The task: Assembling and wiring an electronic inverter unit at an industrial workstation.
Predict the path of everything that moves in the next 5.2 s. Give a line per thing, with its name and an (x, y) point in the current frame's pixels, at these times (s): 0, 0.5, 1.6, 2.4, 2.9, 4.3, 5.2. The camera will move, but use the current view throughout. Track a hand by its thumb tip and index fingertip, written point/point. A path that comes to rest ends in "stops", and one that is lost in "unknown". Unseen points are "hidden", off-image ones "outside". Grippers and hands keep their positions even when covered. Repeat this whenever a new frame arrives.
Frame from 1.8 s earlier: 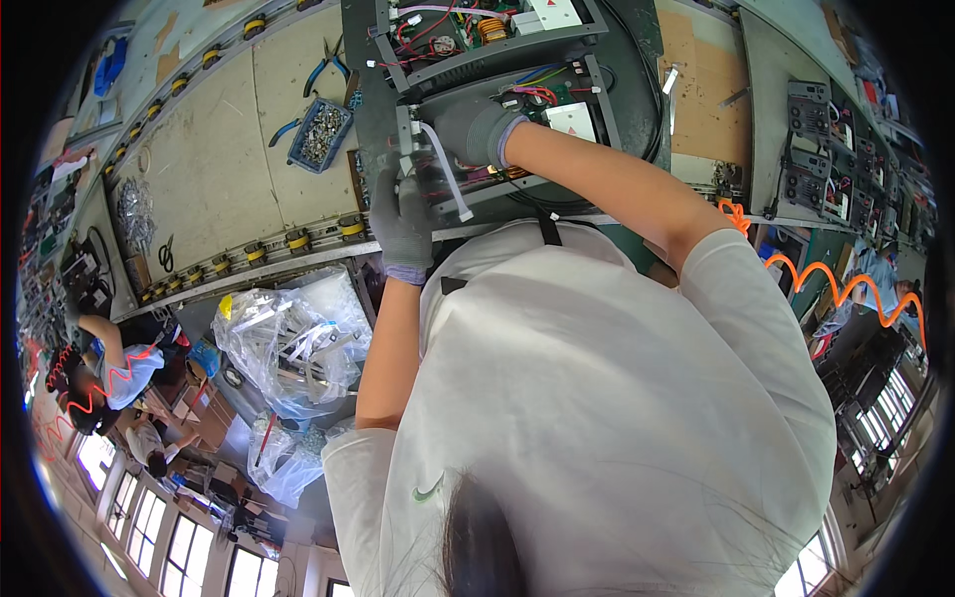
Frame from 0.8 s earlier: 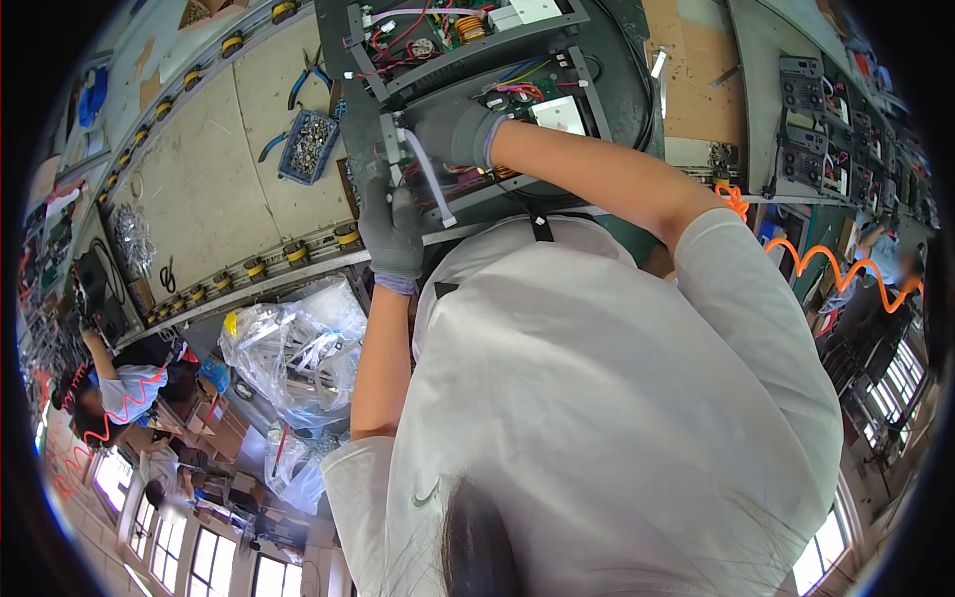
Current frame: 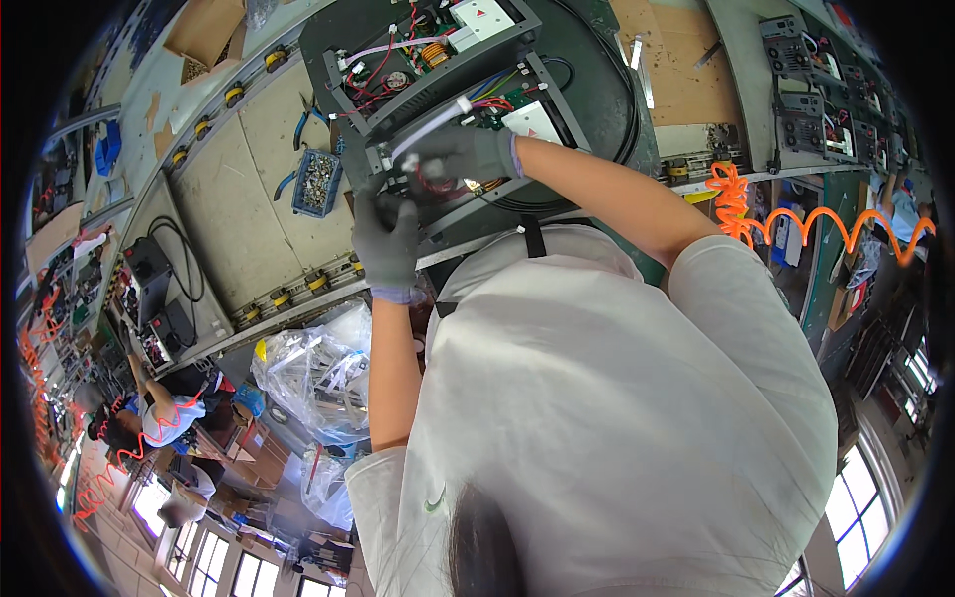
white ribbon cable: (427, 128) (405, 169) (399, 183) (345, 172) (393, 173) (356, 208) (361, 194)
left hand: (408, 201)/(379, 173) (392, 173)/(383, 171) (395, 174)/(375, 168) (314, 175)/(338, 168) (427, 182)/(408, 161) (367, 195)/(361, 191) (375, 188)/(368, 182)
right hand: (421, 176)/(398, 166) (418, 159)/(406, 149) (417, 158)/(411, 148) (427, 188)/(424, 180) (435, 162)/(438, 164) (405, 185)/(414, 181) (391, 182)/(397, 169)

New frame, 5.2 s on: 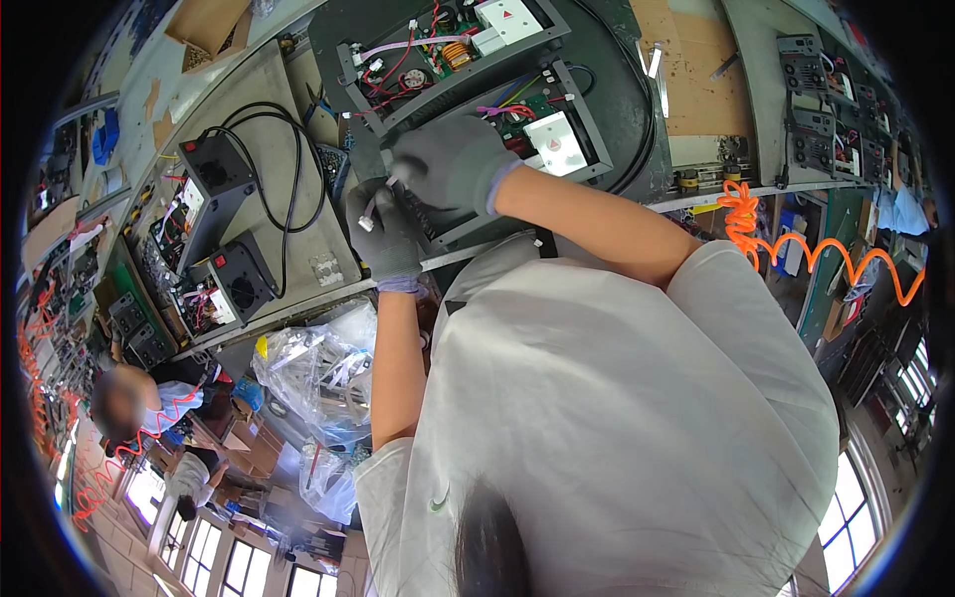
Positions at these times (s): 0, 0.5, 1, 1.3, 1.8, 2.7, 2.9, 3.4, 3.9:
white ribbon cable: (376, 199) (432, 168) (420, 166) (415, 165) (407, 165) hidden hidden (430, 170) (432, 161)
left hand: (388, 190)/(380, 183) (456, 162)/(442, 143) (450, 162)/(441, 153) (457, 168)/(439, 166) (463, 177)/(453, 166) (454, 177)/(448, 167) (451, 175)/(440, 167) (476, 202)/(470, 173) (472, 217)/(466, 199)
right hand: (406, 186)/(411, 171) (456, 153)/(442, 128) (477, 245)/(463, 200) (543, 168)/(542, 147) (544, 162)/(541, 147) (503, 163)/(489, 138) (467, 169)/(439, 148) (473, 140)/(457, 148) (469, 153)/(465, 160)

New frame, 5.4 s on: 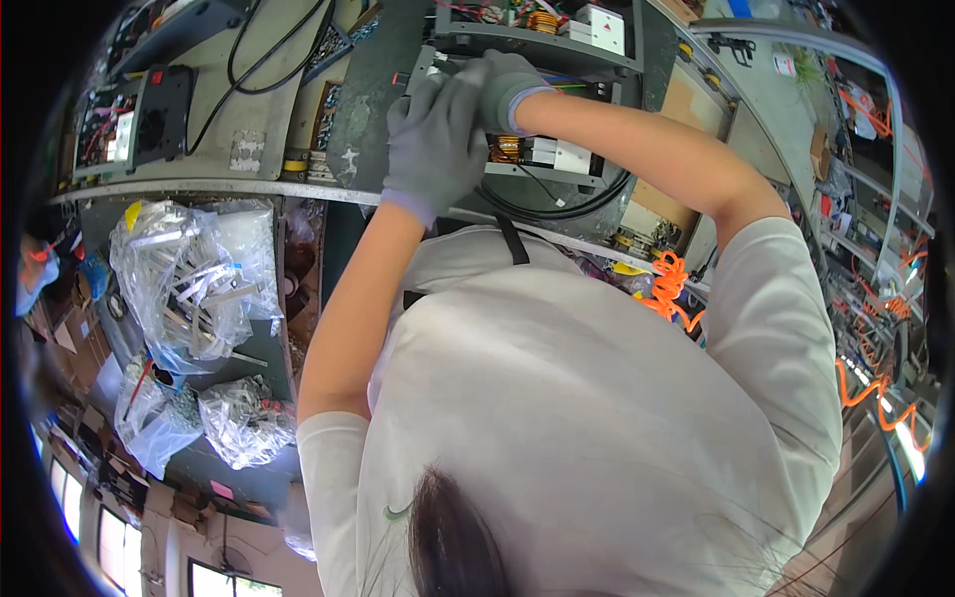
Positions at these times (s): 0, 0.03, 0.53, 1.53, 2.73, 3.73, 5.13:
open black inverter chassis: (537, 27) (537, 27) (537, 27) (537, 27) (537, 27) (537, 27) (556, 4)
left hand: (474, 129)/(478, 78) (479, 123)/(482, 67) (476, 134)/(467, 86) (445, 113)/(430, 104) (417, 90)/(408, 81) (404, 64)/(405, 44) outside
right hand: (475, 110)/(471, 89) (474, 108)/(473, 87) (472, 96)/(471, 79) (595, 98)/(604, 88) (441, 104)/(442, 88) (429, 70)/(431, 69) (565, 38)/(571, 38)

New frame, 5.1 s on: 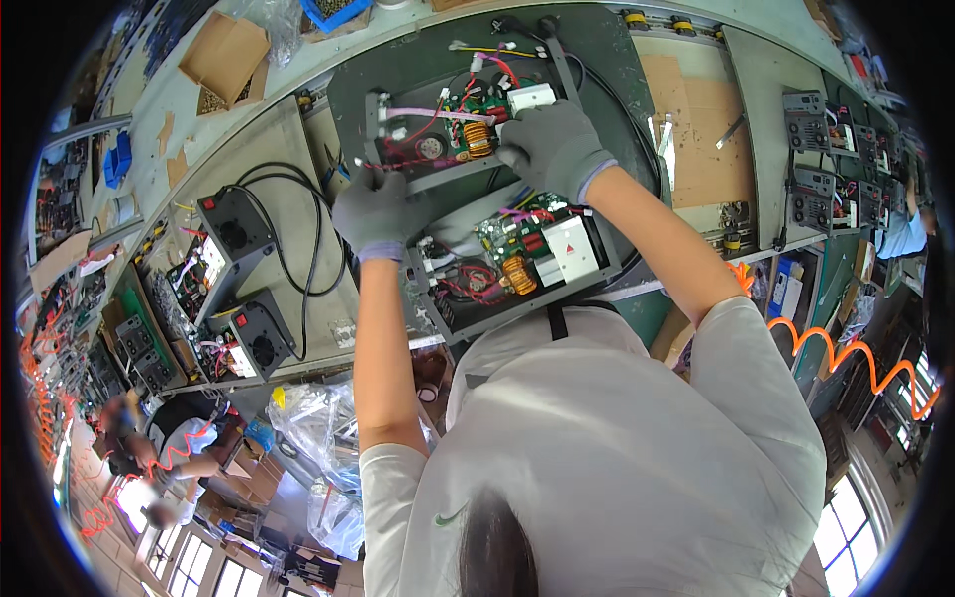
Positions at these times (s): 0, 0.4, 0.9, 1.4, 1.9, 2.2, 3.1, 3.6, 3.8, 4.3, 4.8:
open black inverter chassis: (472, 131) (469, 103) stops
red and black wires with white connectors: (401, 149) (415, 115) (386, 152) (405, 128) (402, 143) (391, 146) (387, 144) (384, 119) (387, 124) (393, 143) (389, 139)
left hand: (399, 172)/(385, 174) (416, 130)/(412, 106) (356, 149)/(365, 146) (404, 118)/(400, 99) (395, 129)/(390, 114) (367, 120)/(357, 107) (362, 121)/(359, 111) (363, 127)/(360, 116) (362, 119)/(352, 111) (375, 130)/(368, 118) (353, 133)/(346, 125)
right hand: (505, 149)/(513, 138) (472, 104)/(474, 96) (450, 91)/(435, 72) (412, 112)/(396, 80) (432, 121)/(422, 110) (430, 110)/(425, 102) (416, 115)/(413, 106) (380, 119)/(370, 113) (395, 116)/(392, 109) (403, 130)/(402, 121) (419, 113)/(420, 106)

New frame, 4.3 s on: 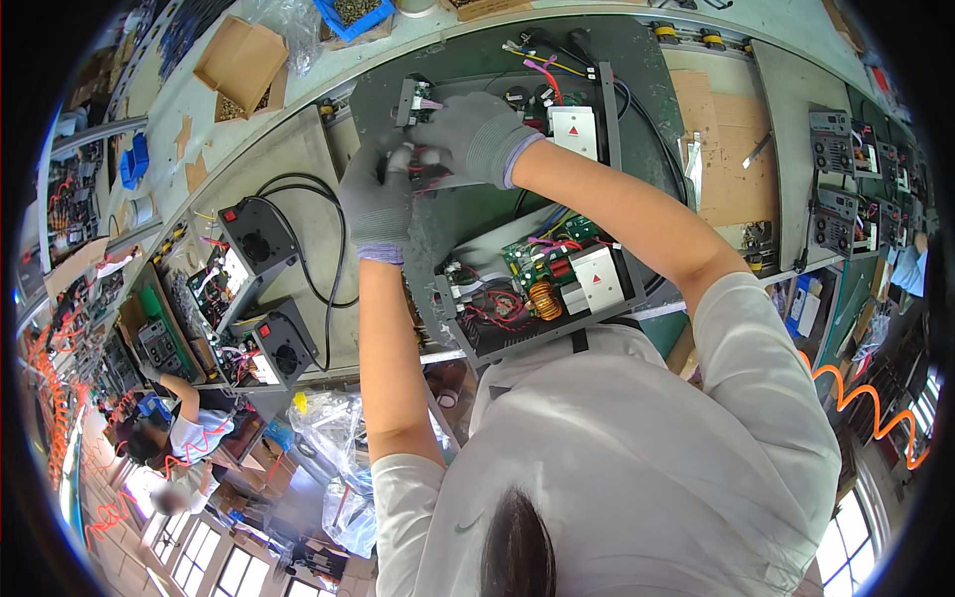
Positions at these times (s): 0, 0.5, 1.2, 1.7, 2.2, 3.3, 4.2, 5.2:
white ribbon cable: (441, 103) (441, 103) (441, 103) (441, 103) (441, 103) (370, 105) (378, 106) (370, 124)
red and black wires with white connectors: (421, 166) (416, 157) (424, 159) (424, 161) (420, 160) (432, 143) (433, 146) (435, 160)
left hand: (403, 152)/(394, 138) (379, 152)/(371, 143) (387, 145)/(385, 133) (390, 148)/(389, 136) (384, 150)/(386, 139) (373, 96)/(383, 85) (380, 96)/(395, 89) (350, 131)/(365, 116)
right hand: (431, 151)/(430, 141) (447, 131)/(448, 123) (446, 126)/(447, 120) (436, 126)/(438, 119) (416, 153)/(417, 137) (446, 96)/(446, 92) (451, 93)/(441, 86) (424, 128)/(428, 122)

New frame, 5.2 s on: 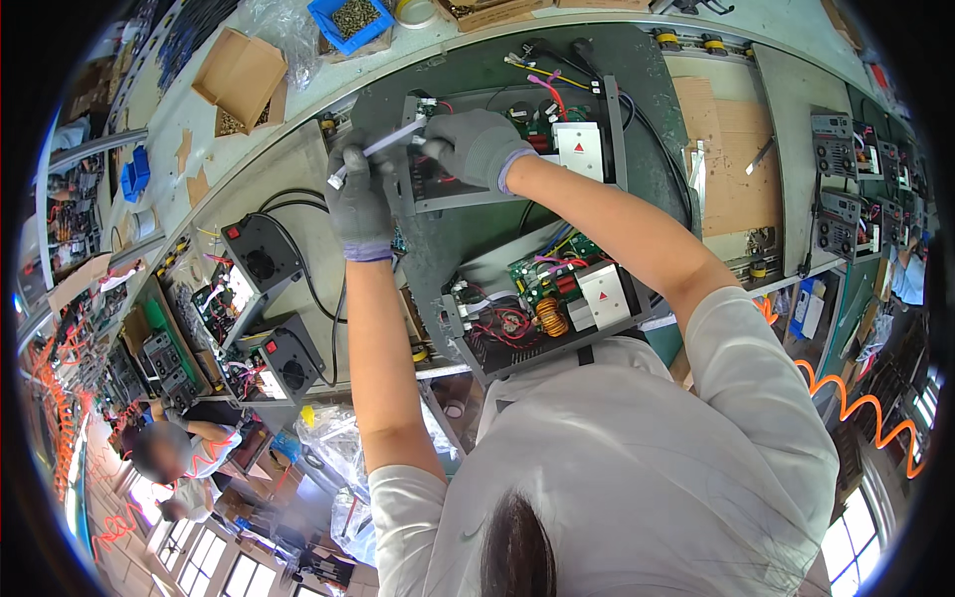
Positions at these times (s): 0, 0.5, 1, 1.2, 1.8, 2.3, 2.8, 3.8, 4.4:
white ribbon cable: (373, 148) (379, 145) (382, 144) (381, 145) (391, 147) (454, 128) hidden hidden hidden
left hand: (352, 151)/(367, 134) (360, 147)/(372, 135) (366, 144)/(376, 135) (365, 145)/(376, 135) (394, 128)/(397, 113) (459, 132)/(451, 124) (464, 154)/(459, 144) (477, 149)/(459, 147) (473, 149)/(460, 145)
right hand: (427, 145)/(431, 138) (429, 143)/(431, 144) (428, 139)/(430, 140) (428, 141)/(430, 141) (426, 133)/(431, 120) (471, 89)/(480, 88) (463, 46)/(460, 46) (442, 110)/(437, 103) (436, 109)/(436, 106)

